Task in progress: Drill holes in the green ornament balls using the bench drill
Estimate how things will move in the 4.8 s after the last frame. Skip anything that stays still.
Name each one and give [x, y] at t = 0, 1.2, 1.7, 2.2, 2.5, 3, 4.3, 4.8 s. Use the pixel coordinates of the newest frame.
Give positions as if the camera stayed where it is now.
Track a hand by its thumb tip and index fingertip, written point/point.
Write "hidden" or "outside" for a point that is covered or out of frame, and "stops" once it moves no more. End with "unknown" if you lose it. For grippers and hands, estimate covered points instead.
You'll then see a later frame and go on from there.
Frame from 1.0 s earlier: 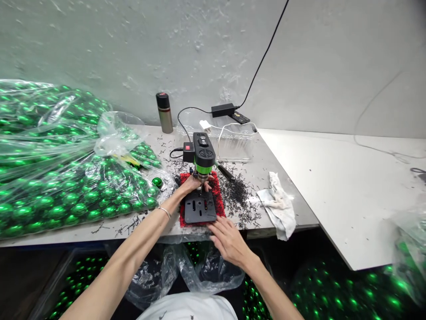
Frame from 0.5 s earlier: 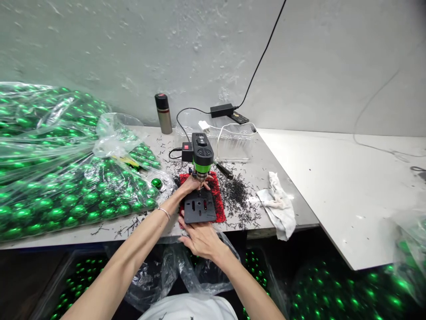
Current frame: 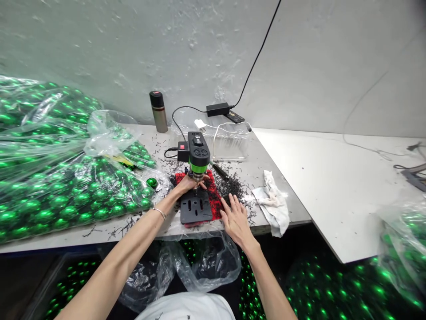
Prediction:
black and green bench drill: hidden [198, 171] [199, 178] [197, 169] [197, 171] [197, 170] [199, 171] [200, 183]
right hand: [219, 213]/[217, 199] [197, 230]/[195, 217] [188, 239]/[185, 224] [219, 233]/[217, 215] [222, 220]/[220, 204] [204, 233]/[201, 218] [216, 208]/[217, 214] [218, 205]/[221, 213]

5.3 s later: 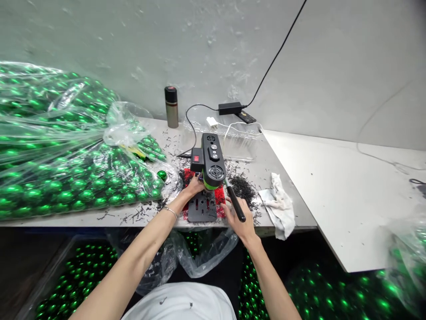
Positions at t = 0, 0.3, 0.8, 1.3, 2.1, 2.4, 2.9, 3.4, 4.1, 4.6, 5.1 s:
green ornament ball: [162, 176] [162, 176] [162, 176] [162, 176] [162, 176] [162, 173] [168, 184] [194, 197] [204, 200] stops
left hand: [216, 182]/[214, 178] [200, 188]/[199, 181] [195, 211]/[192, 196] [181, 214]/[182, 212] [171, 199]/[176, 199] [165, 177]/[165, 173] [168, 180]/[172, 178] [197, 197]/[196, 191] [205, 204]/[204, 196] stops
right hand: [223, 205]/[223, 201] [209, 218]/[205, 210] [213, 223]/[207, 213] [227, 210]/[225, 208] [230, 211]/[226, 202] [228, 211]/[228, 200] [229, 215]/[226, 205] [235, 216]/[234, 208] [228, 223]/[238, 201] [221, 213]/[216, 217] [220, 210]/[216, 218]

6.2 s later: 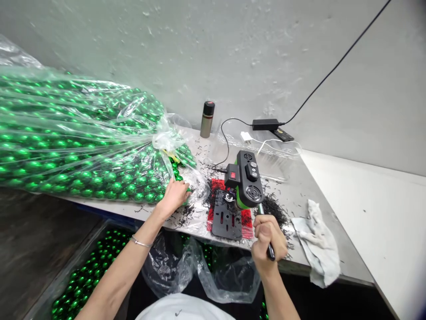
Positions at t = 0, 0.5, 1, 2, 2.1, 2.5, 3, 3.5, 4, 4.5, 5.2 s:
green ornament ball: [188, 189] [205, 197] [221, 211] [227, 213] [228, 213] [227, 214] [229, 217] [230, 215] [230, 215] [226, 227] hidden
left hand: [190, 192]/[188, 192] [209, 200]/[208, 189] [226, 216]/[224, 206] [231, 218]/[230, 211] [231, 217]/[231, 210] [231, 218]/[229, 211] [233, 222]/[232, 212] [232, 220]/[231, 211] [233, 221]/[231, 211] [231, 239]/[232, 220] [187, 191]/[185, 190]
right hand: [263, 226]/[257, 242] [262, 226]/[256, 240] [260, 227]/[253, 238] [260, 228]/[252, 236] [260, 229]/[252, 237] [259, 229]/[251, 237] [259, 230]/[250, 237] [256, 232]/[248, 237] [252, 235]/[243, 237] [265, 225]/[261, 241] [261, 227]/[254, 239]

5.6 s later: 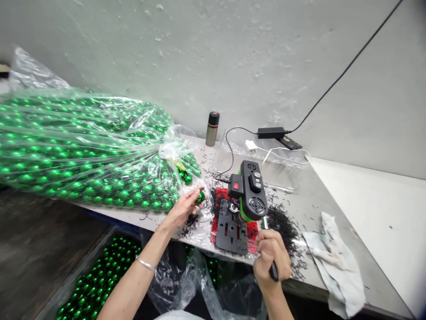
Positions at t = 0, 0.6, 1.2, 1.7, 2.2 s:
green ornament ball: [200, 196] [226, 220] [234, 226] stops
left hand: [202, 192]/[205, 189] [231, 221]/[227, 215] [236, 231]/[234, 220] stops
right hand: [265, 242]/[259, 256] [265, 243]/[257, 254] [265, 244]/[255, 253] [261, 251]/[250, 252] unknown

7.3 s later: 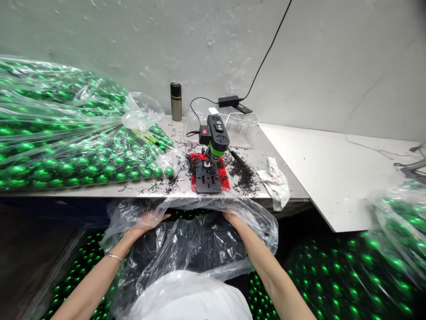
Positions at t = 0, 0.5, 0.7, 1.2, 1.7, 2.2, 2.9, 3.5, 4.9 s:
green ornament ball: hidden hidden hidden hidden hidden hidden hidden [173, 159] [209, 179]
open clear plastic bag: hidden [194, 238] [194, 238] [197, 225] stops
large clear bag of green balls: [77, 129] [77, 129] [77, 129] [77, 129] [15, 131] outside [2, 125] [77, 130] [77, 130]

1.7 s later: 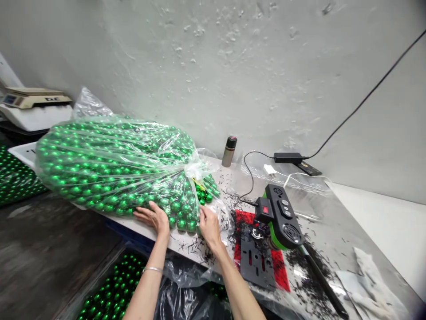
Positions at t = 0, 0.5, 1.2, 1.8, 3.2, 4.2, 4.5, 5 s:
green ornament ball: hidden hidden hidden [220, 216] [258, 257] stops
large clear bag of green balls: [125, 171] [118, 168] [122, 168] [155, 171] stops
left hand: [151, 203]/[136, 208] [154, 199]/[142, 204] [186, 208]/[173, 198] [222, 220]/[223, 211] [259, 262]/[258, 250] [261, 260]/[259, 250] stops
right hand: [201, 209]/[196, 202] [194, 243]/[184, 236] [198, 247]/[193, 229] [234, 314]/[227, 291] outside/[276, 299] [295, 292]/[283, 293] [296, 294]/[284, 294] [300, 287]/[289, 294]

